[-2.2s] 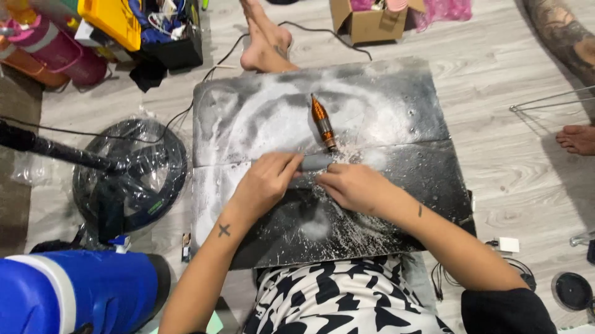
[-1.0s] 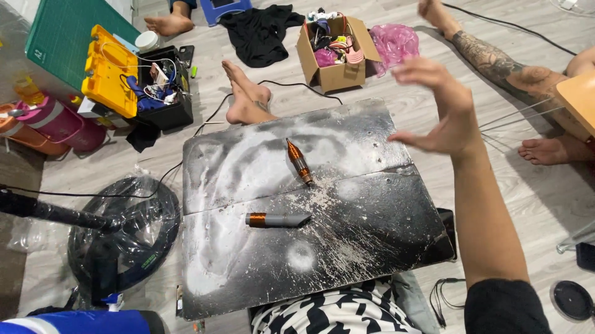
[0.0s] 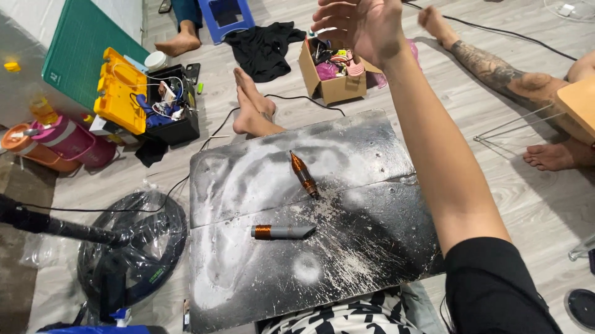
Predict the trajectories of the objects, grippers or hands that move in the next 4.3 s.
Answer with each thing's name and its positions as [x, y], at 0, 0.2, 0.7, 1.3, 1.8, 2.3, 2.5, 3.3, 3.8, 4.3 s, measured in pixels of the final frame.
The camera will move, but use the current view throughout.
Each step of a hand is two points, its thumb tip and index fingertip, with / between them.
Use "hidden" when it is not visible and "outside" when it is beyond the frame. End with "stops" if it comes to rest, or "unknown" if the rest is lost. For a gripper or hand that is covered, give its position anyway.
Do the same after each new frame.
gray plastic pipe with copper winding: [284, 232] [284, 232] [266, 201] [262, 211] [239, 207] [258, 208] [257, 211] [242, 209] [218, 205] [254, 207]
right hand: outside/[322, 5] [349, 40]/[329, 18] [364, 146]/[373, 121] [284, 226]/[291, 207] [323, 216]/[319, 211] [286, 230]/[294, 167] [277, 239]/[274, 179] [366, 212]/[358, 205] unknown

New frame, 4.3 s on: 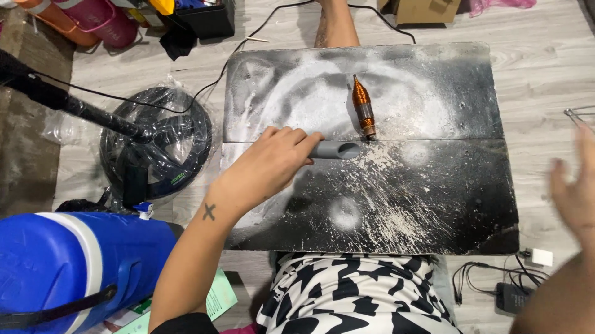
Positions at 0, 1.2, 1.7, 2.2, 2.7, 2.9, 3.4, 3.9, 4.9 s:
gray plastic pipe with copper winding: [323, 149] [337, 156] [352, 174] [335, 150] [339, 158] [341, 163] [351, 165] [324, 135] [366, 183]
left hand: [311, 163]/[321, 132] [329, 167]/[332, 139] [340, 175]/[337, 158] [330, 165]/[318, 138] [333, 178]/[330, 146] [336, 176]/[333, 148] [343, 173]/[333, 149] [319, 142]/[309, 130] [358, 191]/[347, 170]
right hand: [560, 167]/[583, 129] [353, 168]/[351, 166] [365, 151]/[358, 150] [372, 152]/[364, 152] [360, 162]/[357, 161] [358, 159]/[353, 159] [353, 164]/[338, 160] [362, 173]/[345, 169] [369, 140]/[358, 146]

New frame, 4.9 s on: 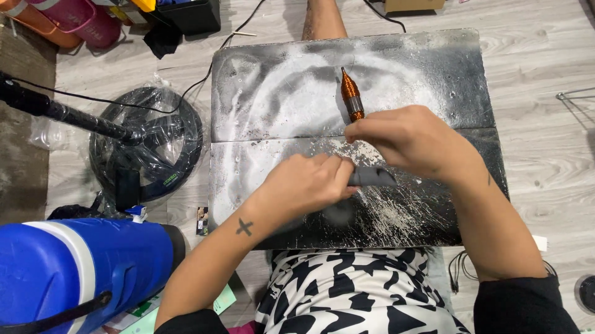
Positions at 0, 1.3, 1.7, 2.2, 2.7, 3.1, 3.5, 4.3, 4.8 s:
gray plastic pipe with copper winding: [360, 176] [329, 148] [347, 174] [338, 170] [325, 147] [326, 155] [337, 162] [327, 162] [316, 151]
left hand: [352, 185]/[340, 164] [321, 158]/[309, 133] [336, 180]/[329, 161] [323, 170]/[319, 155] [325, 155]/[318, 145] [329, 163]/[324, 156] [330, 173]/[323, 151] [316, 163]/[309, 145] [325, 177]/[320, 162]
right hand: [361, 133]/[351, 139] [346, 162]/[333, 163] [360, 141]/[339, 141] [355, 156]/[344, 158] [355, 163]/[341, 175] [354, 154]/[342, 163] [350, 158]/[332, 164] [346, 172]/[329, 173] [362, 164]/[342, 165]

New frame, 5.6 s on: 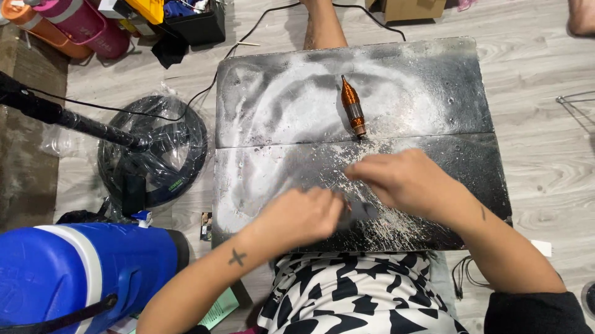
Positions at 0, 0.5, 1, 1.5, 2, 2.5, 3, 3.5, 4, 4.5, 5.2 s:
gray plastic pipe with copper winding: [348, 208] [333, 200] [319, 173] [324, 179] [334, 175] [329, 168] [279, 137] [292, 128] [283, 120] [281, 122] [278, 131]
smartphone in a clear case: hidden hidden hidden hidden hidden hidden [519, 173] [519, 173] [519, 173] [524, 190] outside
left hand: [328, 204]/[330, 195] [317, 194]/[315, 184] [300, 174]/[302, 163] [316, 192]/[318, 160] [319, 178]/[324, 160] [313, 169]/[314, 158] [295, 144]/[279, 127] [301, 132]/[295, 115] [289, 123]/[283, 107] [286, 123]/[281, 109] [282, 134]/[278, 119]
right hand: [367, 169]/[351, 176] [368, 175]/[355, 181] [357, 206]/[346, 212] [355, 180]/[342, 185] [375, 185]/[353, 186] [365, 203]/[354, 208] [332, 216]/[328, 211] [515, 189]/[528, 177] [502, 214]/[510, 203] [473, 208]/[505, 212] [543, 185]/[560, 165]

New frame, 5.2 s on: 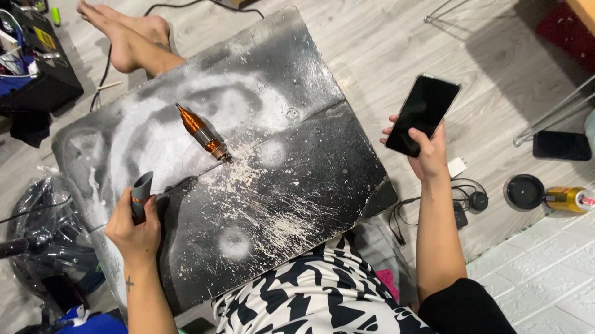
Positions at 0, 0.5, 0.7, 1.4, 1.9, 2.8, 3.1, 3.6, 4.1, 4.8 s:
smartphone in a clear case: [423, 115] [392, 121] [353, 151] [314, 177] [310, 180] [328, 174] [298, 178] [275, 201] [277, 202] [270, 210]
left hand: [150, 195]/[132, 185] [157, 195]/[138, 186] [156, 196]/[138, 188] [155, 199]/[135, 190] [155, 200]/[135, 191] [159, 200]/[140, 192] stops
right hand: [411, 133]/[421, 106] [386, 143]/[390, 101] [367, 163]/[374, 112] [337, 183]/[333, 129] [364, 149]/[329, 117] [352, 150]/[342, 132] [359, 173]/[335, 111] [341, 203]/[332, 131] [343, 182]/[336, 132] [337, 206]/[335, 133]

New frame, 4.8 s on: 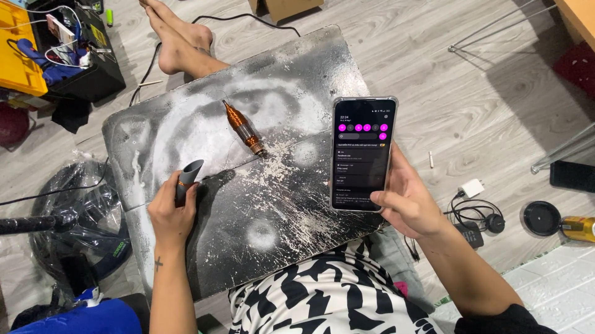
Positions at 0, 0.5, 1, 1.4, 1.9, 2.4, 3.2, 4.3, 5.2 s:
smartphone in a clear case: [363, 154] [359, 157] [360, 159] [361, 157] [365, 153] [362, 154] [358, 155] [362, 163] [332, 166]
right hand: [370, 197]/[373, 130] [354, 211]/[365, 134] [351, 214]/[362, 135] [357, 205]/[365, 134] [354, 184]/[370, 132] [369, 177]/[372, 128] [384, 161]/[364, 123] [346, 184]/[361, 143] [343, 186]/[330, 145]

